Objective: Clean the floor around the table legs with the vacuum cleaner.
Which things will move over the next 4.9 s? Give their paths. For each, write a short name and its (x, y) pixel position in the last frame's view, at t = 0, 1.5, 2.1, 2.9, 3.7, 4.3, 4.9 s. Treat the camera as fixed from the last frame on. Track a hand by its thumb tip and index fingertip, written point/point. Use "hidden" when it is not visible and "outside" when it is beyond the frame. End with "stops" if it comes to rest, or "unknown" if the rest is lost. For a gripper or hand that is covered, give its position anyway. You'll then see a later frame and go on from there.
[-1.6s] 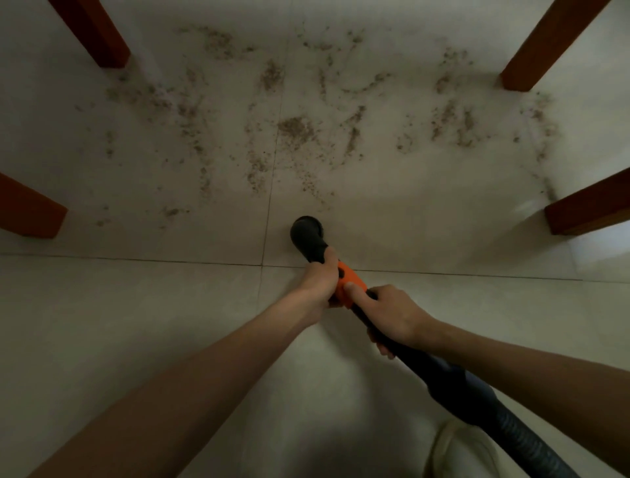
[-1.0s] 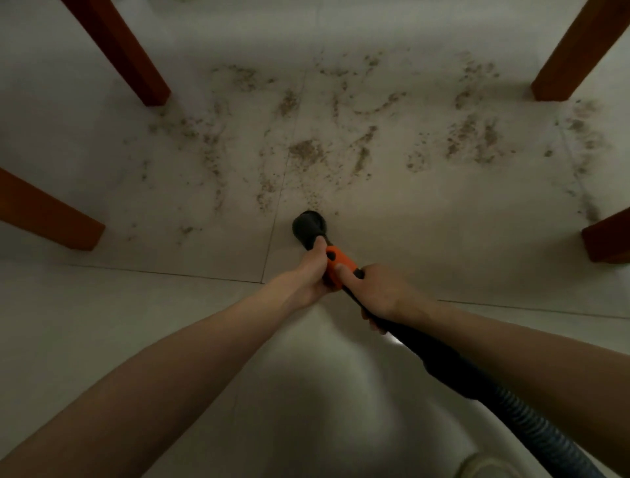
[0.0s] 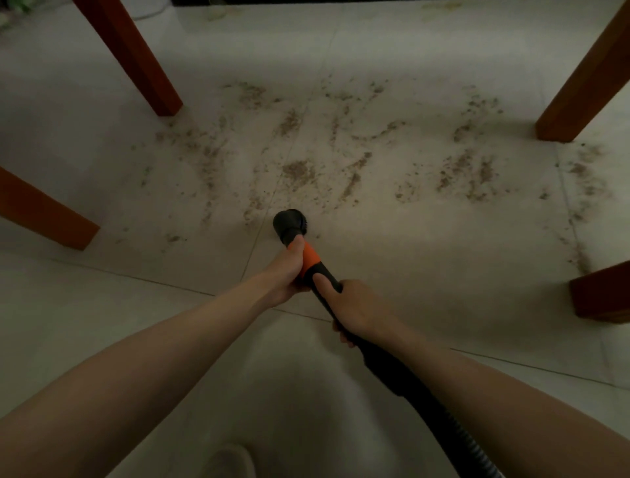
black vacuum hose and nozzle with orange collar: (326, 280) (346, 263) (369, 254) (435, 250) (491, 260) (459, 262) (539, 304)
left hand: (303, 236)/(305, 255) (330, 220)/(328, 238) (357, 210)/(352, 229) (430, 201)/(419, 225) (507, 212)/(486, 234) (459, 214)/(440, 232) (558, 254)/(532, 276)
right hand: (314, 274)/(326, 307) (334, 256)/(343, 291) (359, 246)/(362, 283) (434, 243)/(428, 278) (499, 253)/(472, 285) (464, 255)/(446, 290) (556, 298)/(518, 335)

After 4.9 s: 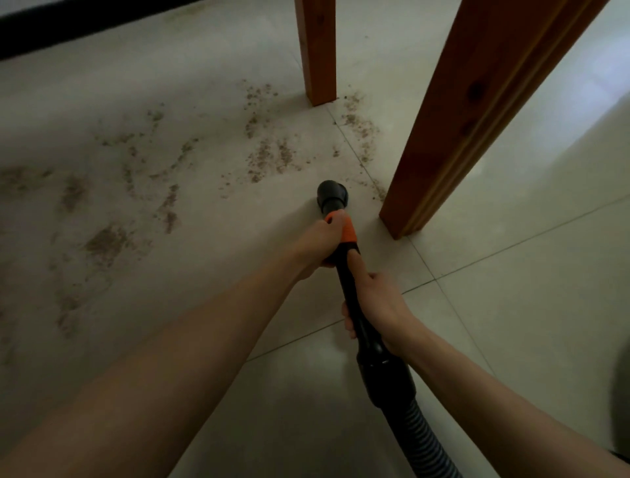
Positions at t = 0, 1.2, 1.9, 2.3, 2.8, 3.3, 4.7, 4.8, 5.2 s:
black vacuum hose and nozzle with orange collar: (348, 256) (333, 241) (370, 237) (359, 229) (336, 231) (346, 227) (340, 245) (338, 249) (342, 242)
left hand: (342, 207)/(343, 230) (360, 199)/(355, 216) (386, 204)/(383, 216) (372, 194)/(368, 203) (345, 194)/(342, 213) (348, 188)/(347, 201) (279, 121)/(316, 141) (265, 118)/(308, 140) (293, 131)/(321, 158)
right hand: (346, 250)/(339, 296) (332, 236)/(305, 268) (374, 228)/(349, 262) (362, 215)/(339, 253) (335, 226)/(323, 266) (332, 240)/(342, 264) (330, 259)/(338, 264) (329, 263)/(336, 267) (331, 256)/(338, 269)

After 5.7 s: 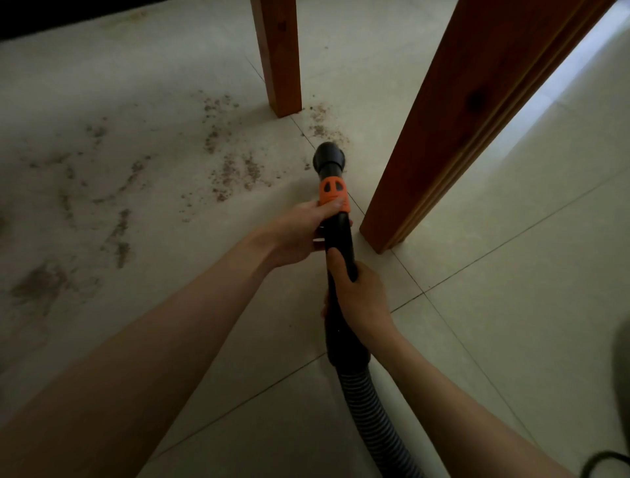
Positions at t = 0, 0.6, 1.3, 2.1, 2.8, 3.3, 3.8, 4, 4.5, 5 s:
black vacuum hose and nozzle with orange collar: (340, 240) (355, 236) (329, 231) (319, 234) (303, 237) (325, 225) (314, 210) (308, 209) (301, 216) (274, 215)
left hand: (343, 201)/(350, 210) (363, 200)/(367, 211) (323, 189)/(330, 205) (321, 195)/(320, 207) (306, 199)/(302, 212) (321, 184)/(315, 202) (309, 175)/(308, 190) (298, 175)/(297, 192) (283, 183)/(285, 202) (262, 181)/(268, 196)
right hand: (329, 250)/(327, 278) (355, 238)/(334, 269) (324, 237)/(318, 272) (317, 235)/(301, 273) (299, 239)/(284, 276) (310, 234)/(308, 263) (303, 213)/(298, 238) (293, 213)/(293, 240) (283, 220)/(292, 253) (253, 222)/(258, 256)

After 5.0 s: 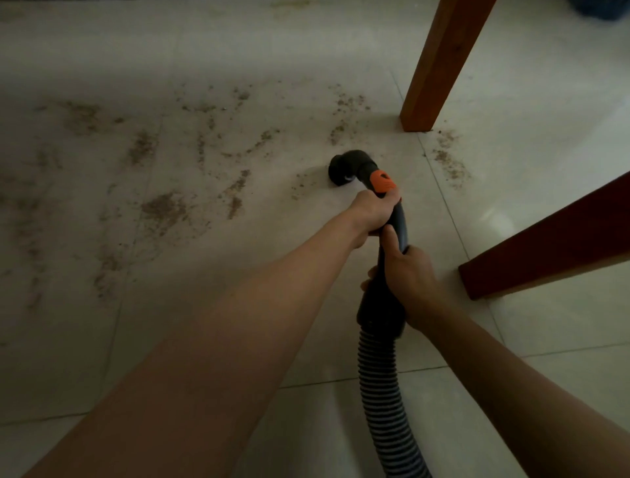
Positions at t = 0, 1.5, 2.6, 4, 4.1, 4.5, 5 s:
black vacuum hose and nozzle with orange collar: (397, 225) (374, 241) (304, 243) (277, 248) (281, 253) (277, 269) (242, 276)
left hand: (395, 189)/(387, 204) (362, 202)/(351, 217) (284, 200)/(300, 223) (249, 207)/(270, 229) (252, 212)/(274, 235) (252, 228)/(270, 248) (216, 232)/(240, 253)
right hand: (383, 225)/(374, 258) (354, 243)/(354, 278) (288, 252)/(293, 286) (262, 259)/(278, 289) (264, 265)/(280, 296) (264, 285)/(278, 320) (225, 291)/(242, 323)

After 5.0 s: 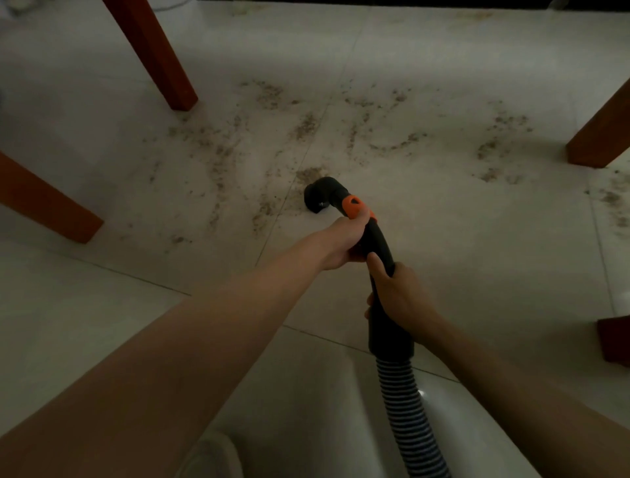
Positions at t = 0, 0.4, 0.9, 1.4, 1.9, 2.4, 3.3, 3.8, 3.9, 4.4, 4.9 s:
black vacuum hose and nozzle with orange collar: (378, 246) (381, 240) (405, 239) (387, 222) (365, 220) (367, 208) (357, 209) (363, 216) (359, 217) (319, 220) (332, 216)
left hand: (366, 205)/(376, 229) (369, 201)/(377, 222) (395, 199)/(396, 222) (381, 186)/(379, 208) (363, 185)/(363, 208) (367, 167)/(366, 195) (348, 174)/(348, 198) (352, 181)/(352, 203) (347, 182)/(348, 204) (305, 184)/(312, 205) (317, 182)/(324, 204)
right hand: (366, 253)/(369, 283) (371, 246)/(375, 273) (393, 243)/(388, 273) (373, 224)/(364, 257) (347, 222)/(341, 252) (349, 208)/(341, 236) (342, 212)/(342, 244) (348, 222)/(350, 255) (345, 222)/(346, 255) (300, 223)/(307, 256) (315, 221)/(322, 251)

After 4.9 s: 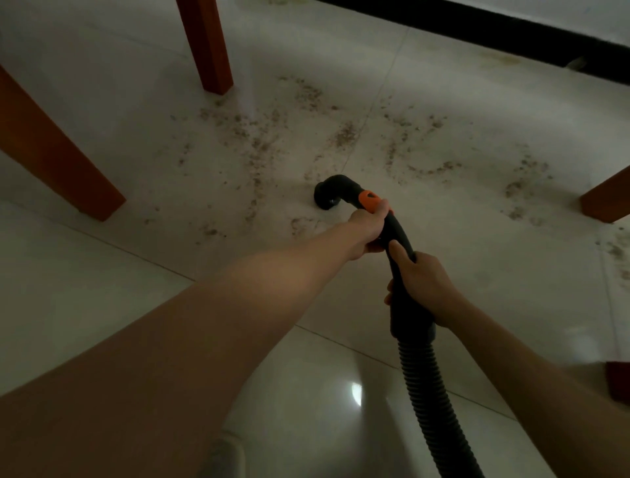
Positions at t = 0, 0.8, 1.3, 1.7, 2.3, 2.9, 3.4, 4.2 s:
black vacuum hose and nozzle with orange collar: (398, 238) (420, 276) (371, 270) (387, 263) (406, 304) (327, 286) (306, 259) (331, 298)
left hand: (384, 200)/(379, 221) (405, 237)/(395, 254) (355, 231)/(355, 250) (371, 227)/(376, 244) (390, 261)/(381, 277) (315, 246)/(320, 266) (297, 221)/(302, 241) (317, 255)/(316, 271)
right hand: (388, 241)/(390, 271) (411, 280)/(404, 312) (362, 274)/(364, 304) (378, 270)/(384, 298) (399, 312)/(399, 343) (317, 292)/(314, 330) (287, 264)/(290, 294) (320, 308)/(325, 334)

